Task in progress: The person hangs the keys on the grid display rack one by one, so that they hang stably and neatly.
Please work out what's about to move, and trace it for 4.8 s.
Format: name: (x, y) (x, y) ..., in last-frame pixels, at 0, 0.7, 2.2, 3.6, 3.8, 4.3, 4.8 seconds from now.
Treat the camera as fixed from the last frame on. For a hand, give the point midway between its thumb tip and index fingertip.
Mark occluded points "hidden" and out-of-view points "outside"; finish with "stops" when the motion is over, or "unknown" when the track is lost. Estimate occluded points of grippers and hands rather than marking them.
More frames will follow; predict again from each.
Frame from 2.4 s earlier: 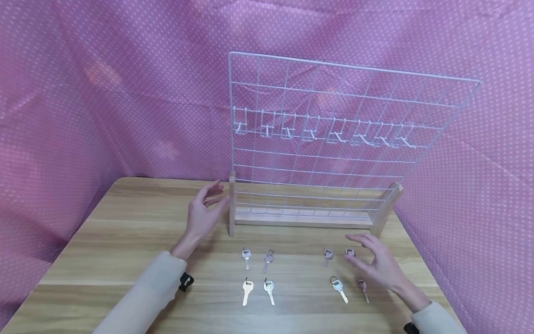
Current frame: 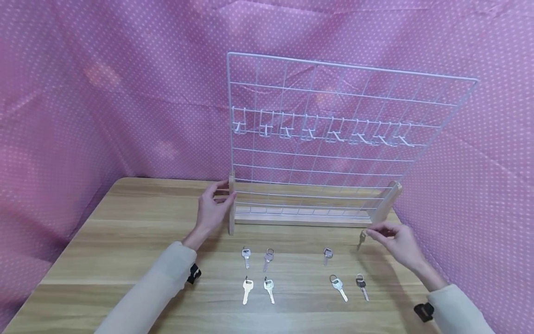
metal key with ring: (362, 239) (389, 191) (398, 156) stops
metal key with ring: (363, 287) (363, 287) (363, 287) (363, 288) (363, 289) (361, 280) (364, 239)
right hand: (364, 231) (394, 180) (398, 169) (354, 278) (355, 279) (358, 270) (363, 232)

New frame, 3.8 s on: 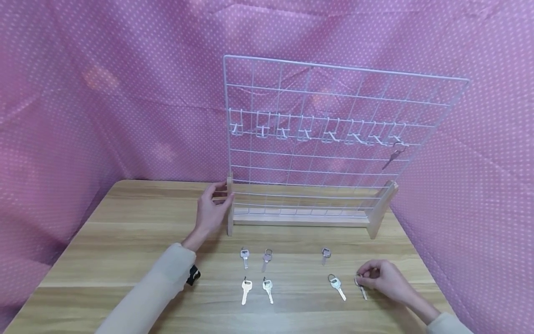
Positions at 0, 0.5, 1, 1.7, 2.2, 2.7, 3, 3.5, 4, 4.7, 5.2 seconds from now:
metal key with ring: (361, 288) (359, 280) (361, 238) (379, 182) (385, 158) (375, 158) stops
right hand: (353, 278) (356, 269) (361, 231) (380, 171) (387, 147) (380, 146) (374, 160) (344, 223) (331, 273) (326, 280) (329, 279)

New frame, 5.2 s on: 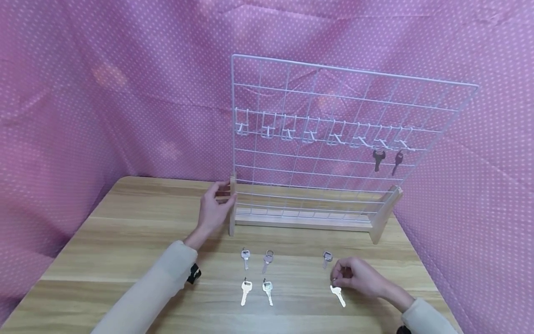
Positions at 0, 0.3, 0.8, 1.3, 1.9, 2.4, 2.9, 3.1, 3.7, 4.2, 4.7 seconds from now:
metal key with ring: (337, 293) (335, 290) (341, 245) (351, 200) (372, 156) (365, 156) (358, 157) stops
right hand: (330, 282) (331, 276) (341, 238) (355, 192) (373, 150) (369, 146) (362, 158) (348, 179) (327, 239) (325, 257) (323, 258)

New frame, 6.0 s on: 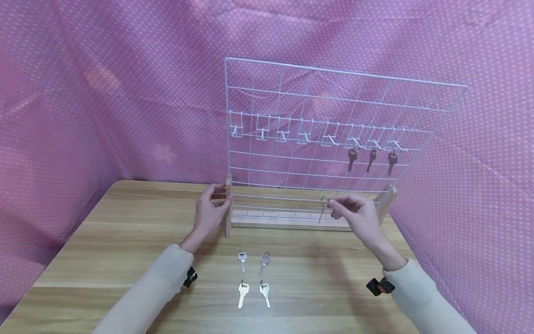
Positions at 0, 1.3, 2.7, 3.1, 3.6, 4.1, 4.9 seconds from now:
metal key with ring: (323, 209) (328, 158) stops
left hand: (226, 191) (226, 192) (226, 192) (226, 192) (224, 195) (228, 234) (238, 252)
right hand: (326, 202) (332, 147) (394, 194) (391, 193) stops

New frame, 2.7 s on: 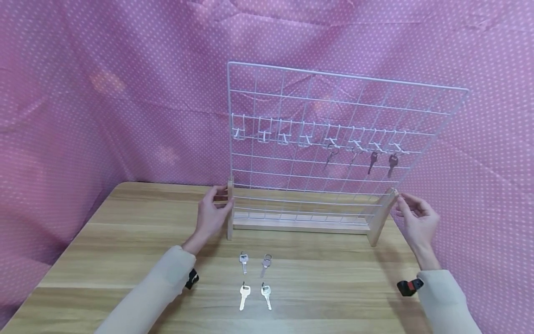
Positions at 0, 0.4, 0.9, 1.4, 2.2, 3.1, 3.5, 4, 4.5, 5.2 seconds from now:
metal key with ring: (244, 262) (244, 262) (244, 262) (244, 262) (244, 262) (255, 226) (274, 212) (295, 179) (307, 155) (306, 154)
left hand: (228, 193) (228, 194) (226, 197) (230, 236) (239, 254) (253, 219) (272, 203) (291, 168) (304, 150) (302, 146)

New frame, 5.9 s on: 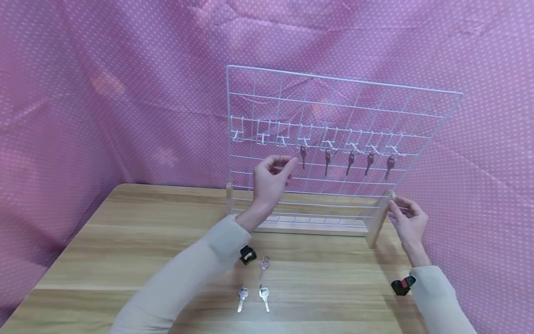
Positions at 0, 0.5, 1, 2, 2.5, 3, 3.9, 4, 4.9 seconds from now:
metal key with ring: (264, 266) (264, 266) (264, 266) (264, 270) (261, 270) (262, 264) (269, 213) (270, 206) (282, 158)
left hand: (291, 160) (265, 200) (261, 239) (263, 261) (261, 259) (263, 252) (267, 202) (267, 194) (277, 147)

